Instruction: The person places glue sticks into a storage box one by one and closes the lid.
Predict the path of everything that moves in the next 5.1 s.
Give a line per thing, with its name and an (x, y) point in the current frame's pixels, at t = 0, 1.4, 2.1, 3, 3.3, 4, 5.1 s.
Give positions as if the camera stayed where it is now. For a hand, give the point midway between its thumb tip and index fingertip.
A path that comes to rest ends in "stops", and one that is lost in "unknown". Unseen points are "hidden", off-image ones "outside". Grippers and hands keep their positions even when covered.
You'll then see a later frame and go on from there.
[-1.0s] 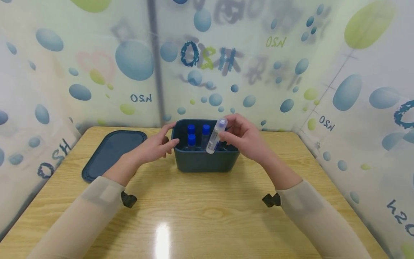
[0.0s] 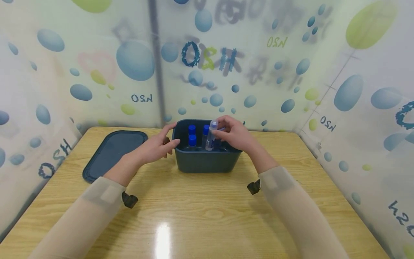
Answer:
translucent white glue stick: (212, 135) (208, 143) stops
left hand: (175, 132) (175, 132) (175, 132) (175, 132) (175, 132) (175, 132) (118, 156)
right hand: (210, 129) (205, 142) (205, 138) (207, 131) (221, 124) (237, 139) (238, 140)

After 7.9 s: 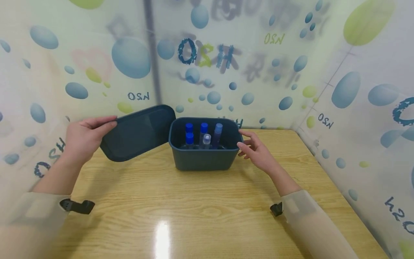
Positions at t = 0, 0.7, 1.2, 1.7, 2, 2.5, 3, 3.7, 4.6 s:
dark blue storage box lid: (137, 133) (170, 108) (189, 105) (203, 108) (206, 110) (207, 114) (206, 125) (205, 132) (205, 133)
left hand: (113, 120) (144, 96) (166, 92) (182, 98) (185, 102) (183, 113) (179, 134) (177, 149) (178, 152)
right hand: (235, 138) (236, 137) (236, 135) (236, 107) (231, 106) (233, 115) (231, 136) (230, 148) (231, 150)

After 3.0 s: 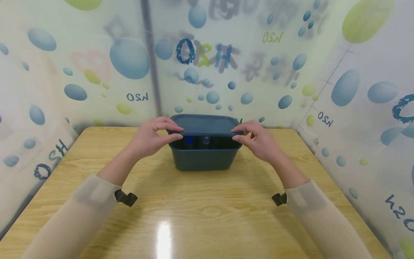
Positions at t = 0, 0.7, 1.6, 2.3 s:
dark blue storage box lid: (204, 124) (204, 132) stops
left hand: (178, 135) (176, 149) (178, 152) (173, 131)
right hand: (230, 136) (229, 148) (231, 150) (232, 132)

